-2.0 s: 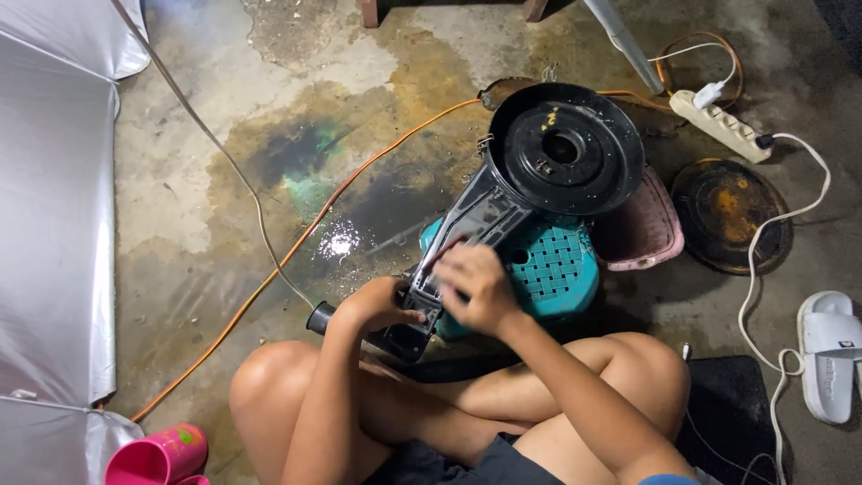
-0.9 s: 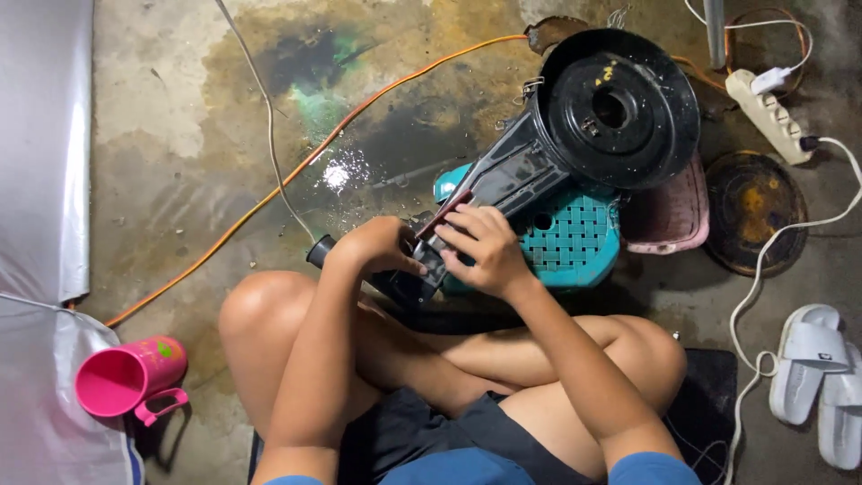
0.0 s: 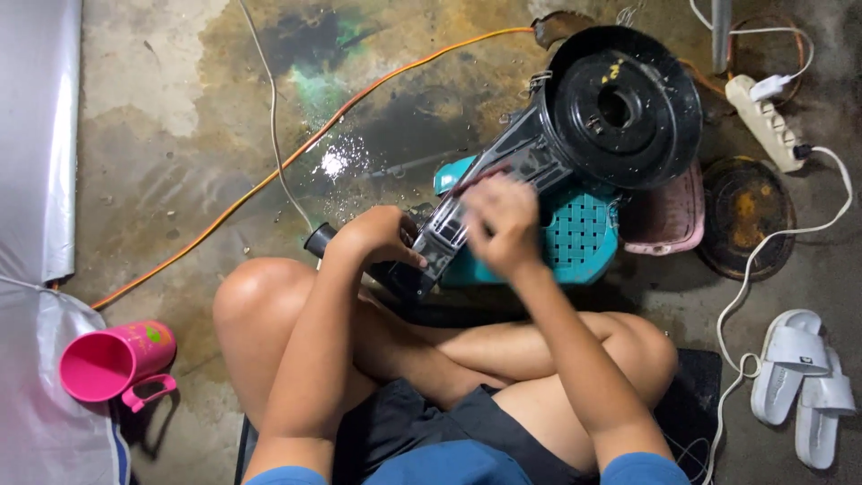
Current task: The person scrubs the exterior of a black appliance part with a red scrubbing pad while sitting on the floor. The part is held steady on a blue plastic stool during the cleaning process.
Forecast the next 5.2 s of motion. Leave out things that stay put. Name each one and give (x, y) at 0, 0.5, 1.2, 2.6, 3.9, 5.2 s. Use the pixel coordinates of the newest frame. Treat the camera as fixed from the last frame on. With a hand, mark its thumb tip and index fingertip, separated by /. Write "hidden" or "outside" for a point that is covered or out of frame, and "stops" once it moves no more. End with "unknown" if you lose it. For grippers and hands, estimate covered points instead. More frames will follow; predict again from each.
red scrubbing pad: (486, 186) (470, 209) (491, 191) (494, 174) (467, 195) (515, 167)
left hand: (422, 268)/(412, 242) (422, 269)/(412, 242) (421, 264)/(412, 239) (416, 256)/(416, 210) stops
right hand: (465, 209)/(460, 197) (460, 237)/(453, 227) (457, 240)/(464, 195) (460, 209)/(478, 169) (430, 243)/(446, 196) (482, 200)/(499, 164)

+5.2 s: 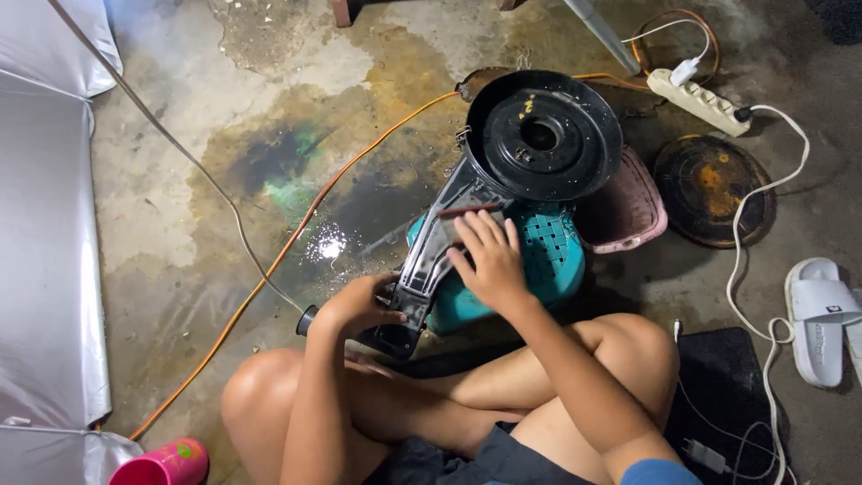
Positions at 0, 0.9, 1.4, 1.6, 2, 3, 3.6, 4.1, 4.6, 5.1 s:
red scrubbing pad: (470, 220) (437, 254) (443, 243) (443, 246) (439, 248) (462, 215) (426, 267) (441, 239) (443, 215) (415, 254)
left hand: (406, 320)/(401, 277) (405, 319)/(398, 276) (404, 320)/(397, 279) (402, 320)/(396, 278) (402, 318)/(396, 276) (404, 317)/(397, 277) (403, 322)/(395, 281) (405, 320)/(399, 280) (405, 325)/(395, 292) (406, 330)/(394, 302)
right hand: (449, 255)/(456, 220) (410, 307)/(418, 260) (421, 293)/(427, 248) (412, 298)/(425, 252) (409, 306)/(423, 253) (439, 251)/(445, 219) (403, 315)/(407, 273) (422, 268)/(420, 249) (418, 269)/(428, 218) (407, 329)/(402, 263)

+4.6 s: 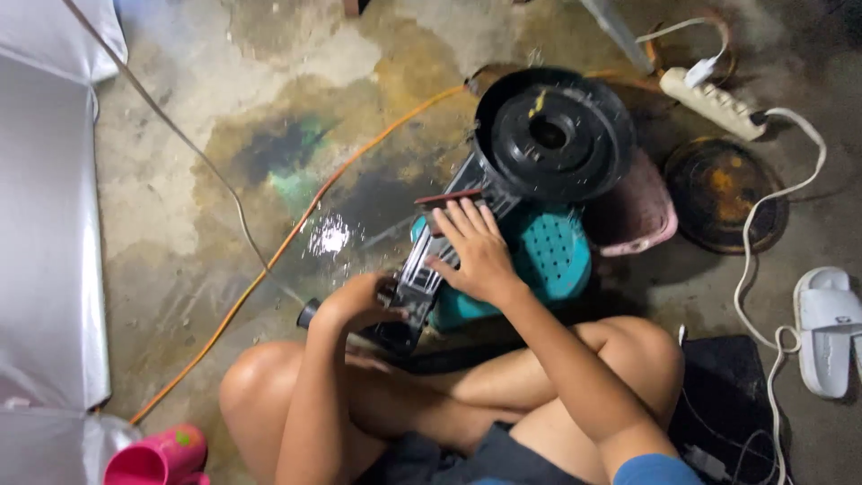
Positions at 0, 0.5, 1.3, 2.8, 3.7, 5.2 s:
red scrubbing pad: (451, 207) (421, 247) (455, 202) (419, 252) (459, 203) (446, 225)
right hand: (424, 262)/(435, 211) (411, 323)/(408, 255) (430, 257)/(436, 205) (419, 284)/(412, 271) (450, 232)/(446, 219) (435, 255)/(427, 244)

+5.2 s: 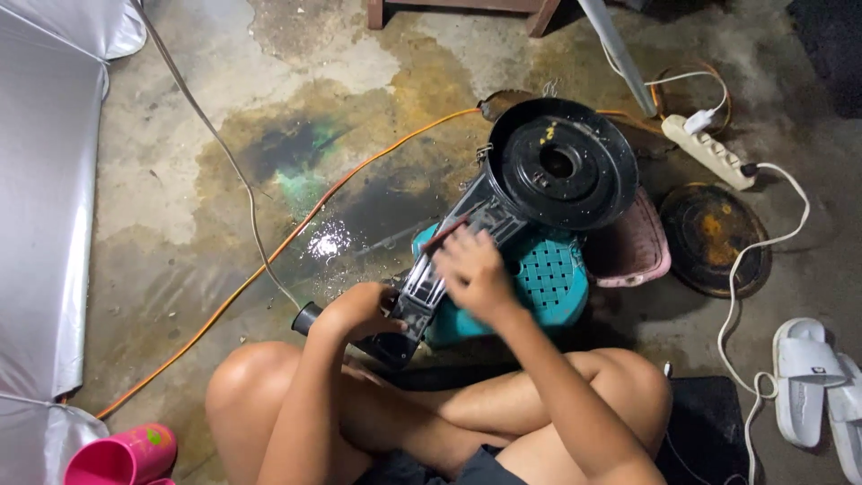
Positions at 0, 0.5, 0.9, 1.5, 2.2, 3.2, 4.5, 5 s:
red scrubbing pad: (448, 240) (429, 267) (440, 255) (434, 260) (465, 227) (445, 252) (449, 235) (421, 276)
left hand: (405, 329)/(394, 301) (402, 330)/(394, 299) (403, 330)/(392, 299) (406, 328)/(393, 298) (403, 327)/(392, 297) (403, 330)/(392, 302) (402, 330)/(392, 304) (403, 337)/(372, 276)
right hand: (434, 268)/(429, 256) (424, 296)/(419, 284) (429, 282)/(424, 271) (423, 287)/(415, 271) (450, 258)/(445, 243) (433, 281)/(428, 269) (428, 276)/(429, 245) (411, 345)/(409, 289)

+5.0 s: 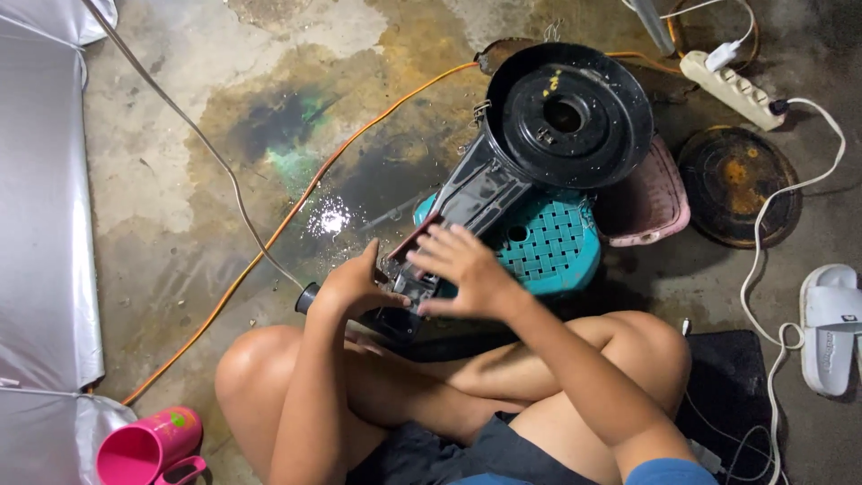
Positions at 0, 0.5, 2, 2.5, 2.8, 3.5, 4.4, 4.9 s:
red scrubbing pad: (419, 242) (477, 188) (473, 211) (435, 254) (459, 226) (478, 200) (443, 237) (452, 240)
left hand: (407, 305)/(371, 245) (407, 302)/(369, 233) stops
right hand: (414, 314)/(407, 258) (445, 246)/(455, 195) (435, 258)/(454, 211) (402, 313)/(419, 257) (422, 272)/(442, 227) (452, 235)/(467, 199) (430, 265)/(426, 240) (436, 261)/(435, 240)

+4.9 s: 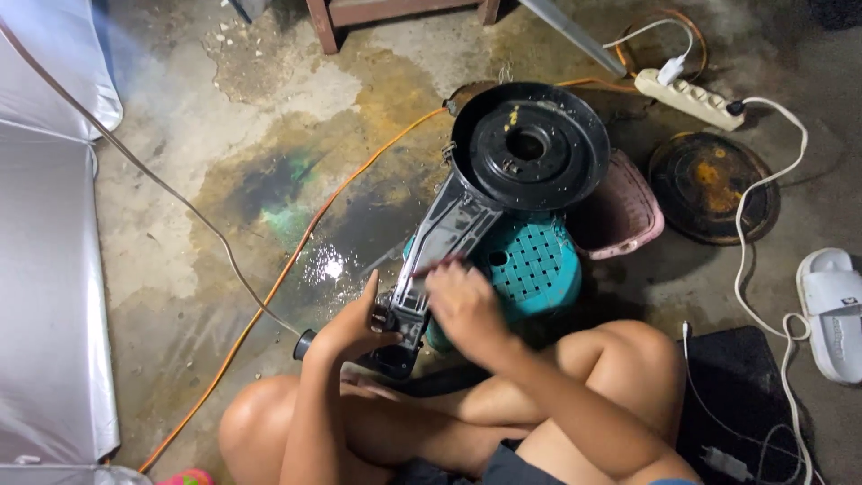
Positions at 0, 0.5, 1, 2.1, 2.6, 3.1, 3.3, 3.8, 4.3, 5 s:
red scrubbing pad: (442, 275) (457, 246) (427, 282) (429, 281) (451, 245) (424, 280) (447, 248) (420, 283) (437, 263) (438, 260)
right hand: (428, 296)/(425, 276) (445, 271)/(448, 249) (419, 312)/(417, 288) (420, 305)/(415, 285) (441, 269)/(441, 248) (415, 311)/(411, 289) (438, 274)/(438, 252) (420, 303)/(415, 283) (430, 288)/(426, 269) (432, 284)/(427, 266)

